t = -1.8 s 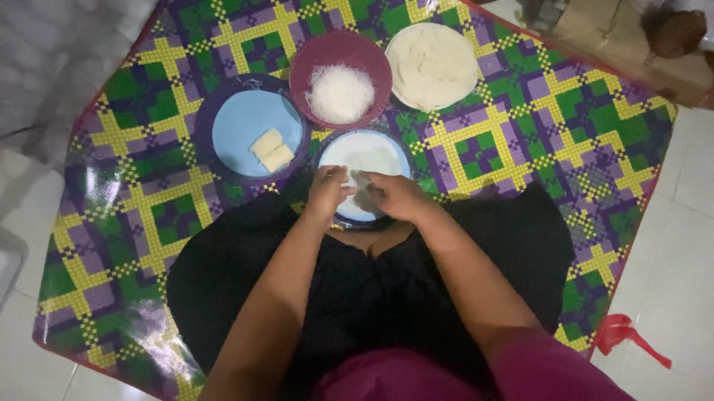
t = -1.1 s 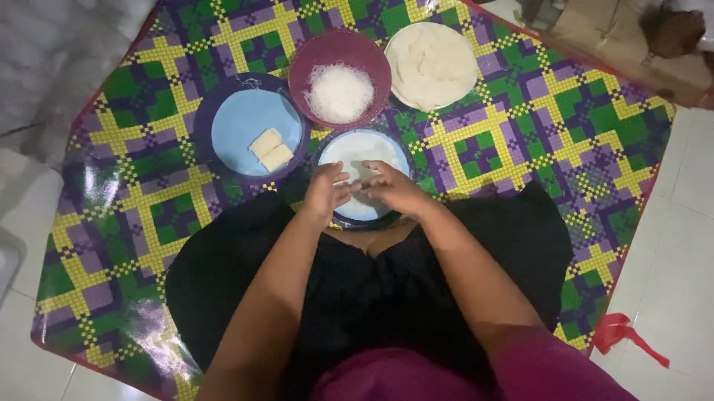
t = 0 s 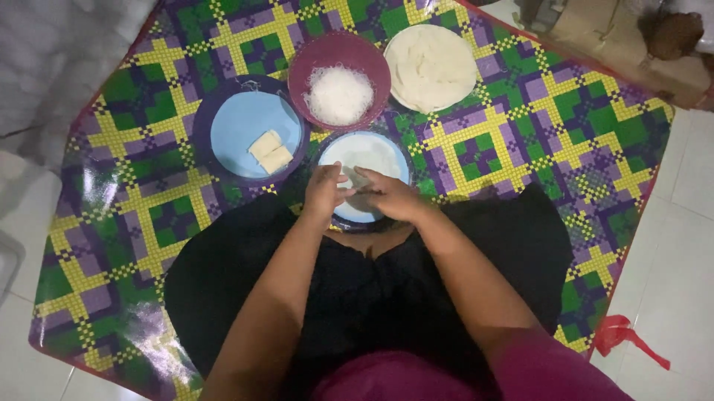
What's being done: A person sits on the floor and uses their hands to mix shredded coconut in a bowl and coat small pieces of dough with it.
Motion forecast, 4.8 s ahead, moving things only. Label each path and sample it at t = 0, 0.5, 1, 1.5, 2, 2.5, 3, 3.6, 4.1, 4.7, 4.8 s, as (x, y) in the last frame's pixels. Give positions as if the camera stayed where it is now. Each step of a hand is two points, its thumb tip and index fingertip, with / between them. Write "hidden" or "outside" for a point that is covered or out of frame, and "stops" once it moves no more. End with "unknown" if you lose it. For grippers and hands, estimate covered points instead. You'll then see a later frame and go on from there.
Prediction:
left hand: (337, 163)/(337, 167) (337, 159)/(339, 164) (341, 160)/(343, 166) (338, 157)/(343, 166) (347, 166)/(347, 170) (346, 173)/(350, 169) (352, 180)/(352, 167) (364, 162)/(369, 144) (367, 160)/(371, 143) (375, 154)/(365, 129) (359, 152)/(347, 130)
right hand: (369, 200)/(353, 169) (374, 194)/(359, 166) (374, 189)/(361, 172) (373, 193)/(368, 191) (371, 181)/(366, 177) (378, 184)/(370, 171) (380, 193)/(363, 158) (377, 156)/(364, 138) (385, 151)/(359, 132) (428, 138)/(382, 116) (439, 133)/(389, 111)

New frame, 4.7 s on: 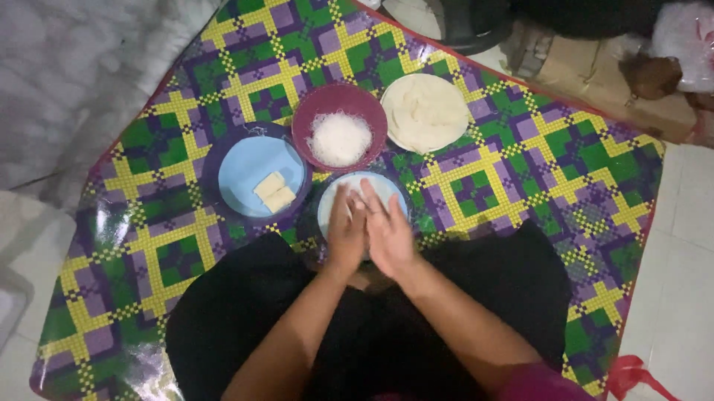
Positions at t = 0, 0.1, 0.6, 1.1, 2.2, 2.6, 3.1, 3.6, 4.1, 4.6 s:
left hand: (358, 206)/(348, 183) (343, 204)/(333, 184) (286, 192)/(330, 165) (314, 188)/(327, 168) (347, 197)/(344, 188) (350, 223)/(354, 211) (348, 232)/(355, 220) (346, 237)/(351, 215) (330, 202)/(336, 190) (326, 159)/(329, 150)
right hand: (402, 191)/(362, 172) (411, 186)/(368, 167) (342, 217)/(348, 179) (359, 206)/(357, 194) (365, 202)/(358, 190) (374, 209)/(369, 198) (373, 214)/(369, 203) (372, 225)/(366, 209) (372, 194)/(370, 184) (356, 154)/(351, 152)

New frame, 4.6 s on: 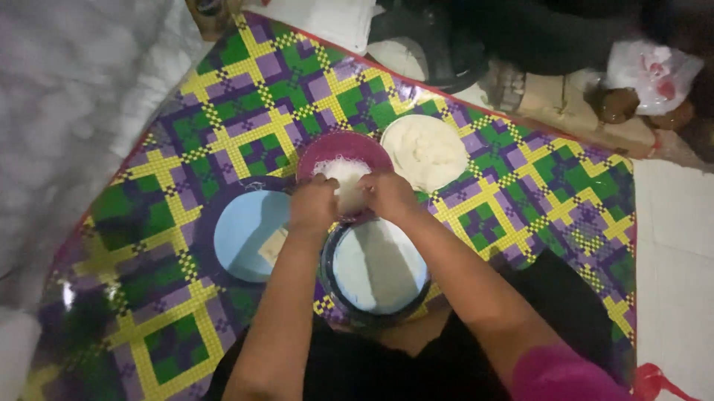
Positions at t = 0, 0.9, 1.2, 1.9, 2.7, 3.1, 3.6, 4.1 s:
pinch of white shreds: hidden (351, 176) (357, 163) (392, 264) (375, 272) (370, 273) (369, 279) (364, 286)
left hand: (334, 199)/(335, 189) (343, 182)/(345, 183) (350, 169)/(351, 168) (389, 269)/(391, 264) (365, 273)/(371, 271) (359, 272)/(363, 265) (357, 281)/(361, 265) (355, 295)/(355, 283)
right hand: (367, 192)/(361, 190) (359, 181)/(355, 174) (365, 168)/(363, 165) (399, 268)/(398, 261) (386, 276)/(385, 269) (386, 269)/(383, 263) (381, 283)/(377, 271) (385, 286)/(376, 273)

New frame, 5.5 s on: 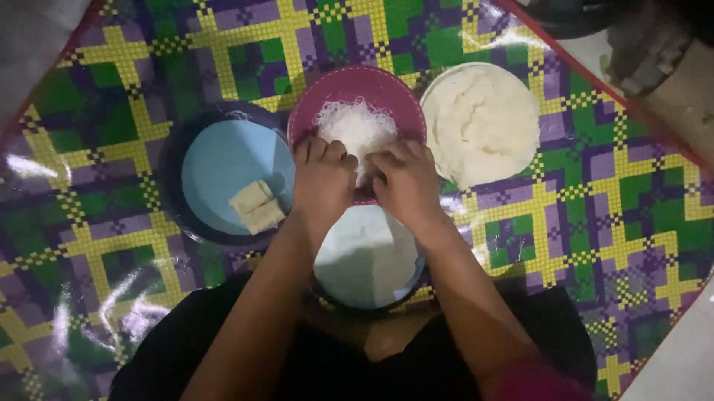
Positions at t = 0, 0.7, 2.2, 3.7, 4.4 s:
pinch of white shreds: (361, 170) (381, 183) (364, 272) (371, 279) (366, 284)
left hand: (353, 171)/(349, 170) (368, 194)/(370, 191) (357, 275)/(358, 267) (352, 286)/(362, 269) (346, 296)/(357, 260)
right hand: (376, 179)/(373, 162) (373, 194)/(376, 165) (374, 294)/(376, 269) (398, 284)/(380, 270) (380, 301)/(382, 294)

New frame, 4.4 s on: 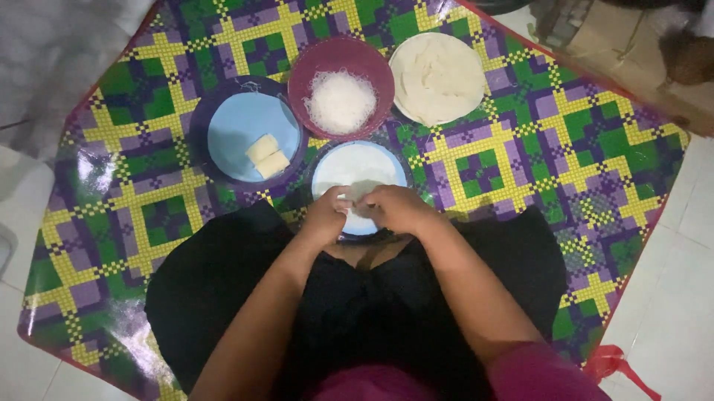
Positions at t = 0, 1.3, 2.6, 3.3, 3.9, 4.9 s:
left hand: (338, 214)/(348, 188) (340, 212)/(349, 185) (339, 210)/(346, 186) (339, 207)/(345, 182) (340, 201)/(345, 182) (352, 198)/(358, 196)
right hand: (365, 214)/(369, 213) (368, 219)/(377, 221) (375, 209)/(378, 207) (374, 211)/(371, 199) (374, 202)/(370, 189) (378, 193)/(373, 192)

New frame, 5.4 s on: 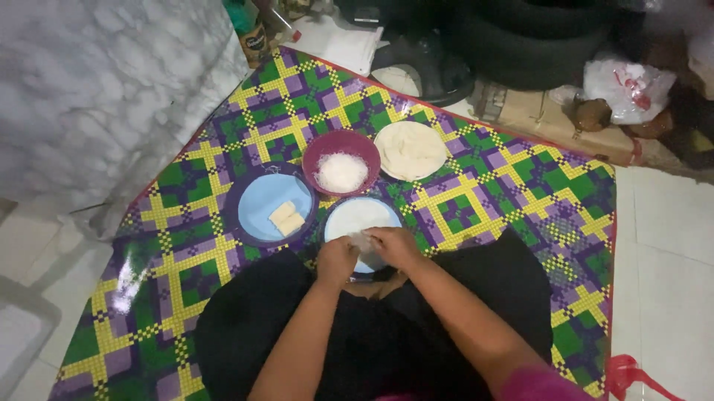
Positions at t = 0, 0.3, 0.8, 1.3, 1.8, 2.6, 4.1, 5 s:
right hand: (372, 241)/(365, 234) (376, 239)/(366, 234) (371, 242)/(368, 239) (371, 239)/(369, 239) (366, 239)/(367, 240) (377, 233)/(361, 219) (370, 239)/(369, 233) (367, 236)/(365, 230)

